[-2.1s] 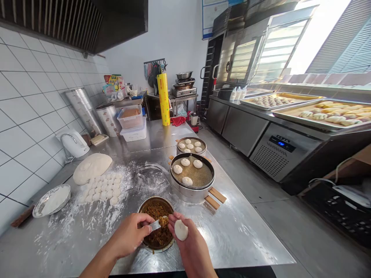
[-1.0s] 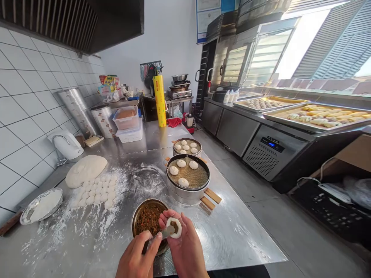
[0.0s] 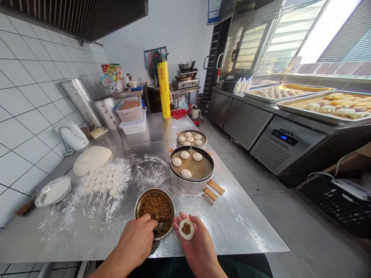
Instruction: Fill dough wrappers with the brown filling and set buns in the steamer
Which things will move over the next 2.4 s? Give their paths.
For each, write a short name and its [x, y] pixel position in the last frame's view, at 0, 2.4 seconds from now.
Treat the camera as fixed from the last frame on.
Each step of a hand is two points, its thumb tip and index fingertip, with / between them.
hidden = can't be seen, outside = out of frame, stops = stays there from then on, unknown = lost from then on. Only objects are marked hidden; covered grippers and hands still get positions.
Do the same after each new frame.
white dough wrapper (bun): [186, 229] [182, 242]
left hand: [149, 228]/[157, 233] [138, 235]/[148, 237]
right hand: [188, 213]/[185, 215] [183, 225]/[180, 227]

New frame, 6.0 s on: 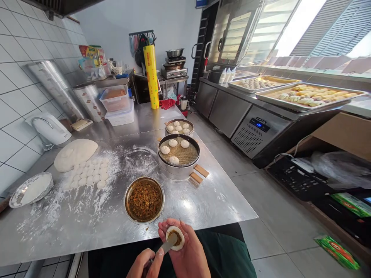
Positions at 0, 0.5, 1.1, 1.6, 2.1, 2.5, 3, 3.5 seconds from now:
metal filling spatula: hidden [144, 252] [155, 251] [170, 253] [169, 248] [170, 249] [168, 245] [175, 246]
white dough wrapper (bun): hidden [170, 246] [168, 244] [169, 242] [167, 237] [168, 237] [167, 236] [171, 232]

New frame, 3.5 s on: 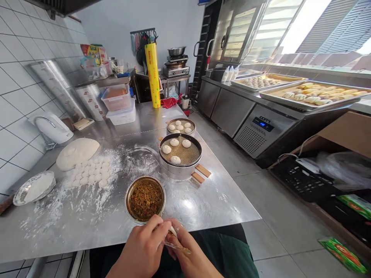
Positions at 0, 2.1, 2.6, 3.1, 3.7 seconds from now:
metal filling spatula: [176, 248] [179, 256] [183, 262] stops
white dough wrapper (bun): [172, 233] [176, 234] [176, 237] [177, 237] [181, 234]
left hand: [162, 233]/[171, 229] [162, 236]/[176, 227] [165, 237]/[177, 236] [167, 238]/[177, 242] [173, 237]/[181, 239]
right hand: [169, 230]/[163, 237] [179, 215]/[169, 234] [177, 213]/[169, 237] [176, 212]/[170, 235] [179, 210]/[173, 234]

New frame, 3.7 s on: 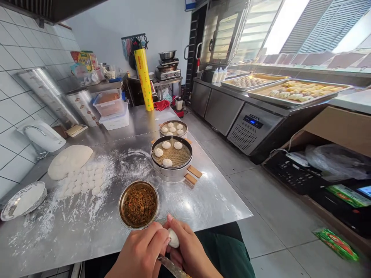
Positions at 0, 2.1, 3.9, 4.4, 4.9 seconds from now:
metal filling spatula: [172, 268] [123, 140] [96, 195] [92, 205] [129, 202]
white dough wrapper (bun): [173, 238] [171, 153] stops
white dough wrapper (bun): [96, 192] [96, 192] [97, 212] [95, 215] [158, 240]
left hand: [162, 241]/[171, 244] [125, 146]/[127, 145] [93, 195]/[95, 194] [92, 213]/[92, 205] [119, 211]/[129, 202]

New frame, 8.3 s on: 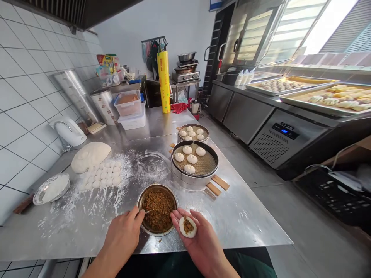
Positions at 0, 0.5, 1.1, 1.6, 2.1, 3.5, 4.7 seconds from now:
metal filling spatula: [147, 212] [148, 221] [155, 226] [153, 209] [167, 213] [167, 212] hidden
white dough wrapper (bun): [188, 226] [187, 227] [189, 226] [178, 210] [171, 210] [177, 213] [178, 222]
left hand: [131, 220]/[143, 212] [134, 229]/[142, 231] [145, 222]/[154, 226] [148, 212]/[151, 208] [154, 233]/[164, 217] [154, 233]/[164, 219] unknown
right hand: [187, 209]/[185, 208] [186, 210]/[183, 208] [188, 208]/[186, 208] [180, 194]/[177, 195] [176, 194]/[172, 193] [184, 198]/[173, 199] [185, 203]/[174, 202]

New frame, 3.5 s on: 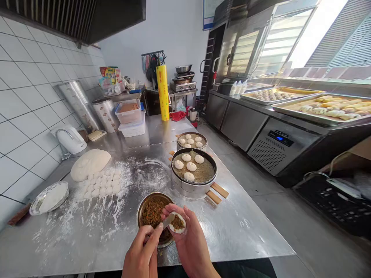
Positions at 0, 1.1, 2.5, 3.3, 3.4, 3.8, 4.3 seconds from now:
metal filling spatula: [167, 222] hidden [175, 265] [172, 258] [173, 259] [175, 263] [174, 264]
white dough wrapper (bun): [177, 222] [177, 231] [171, 247] [170, 241] [170, 242] [174, 244] [174, 242]
right hand: [183, 206]/[172, 207] [184, 211]/[173, 211] [165, 247]/[163, 221] [167, 235]/[159, 242] [167, 236]/[159, 243] [167, 239]/[162, 247] [173, 237]/[163, 245]

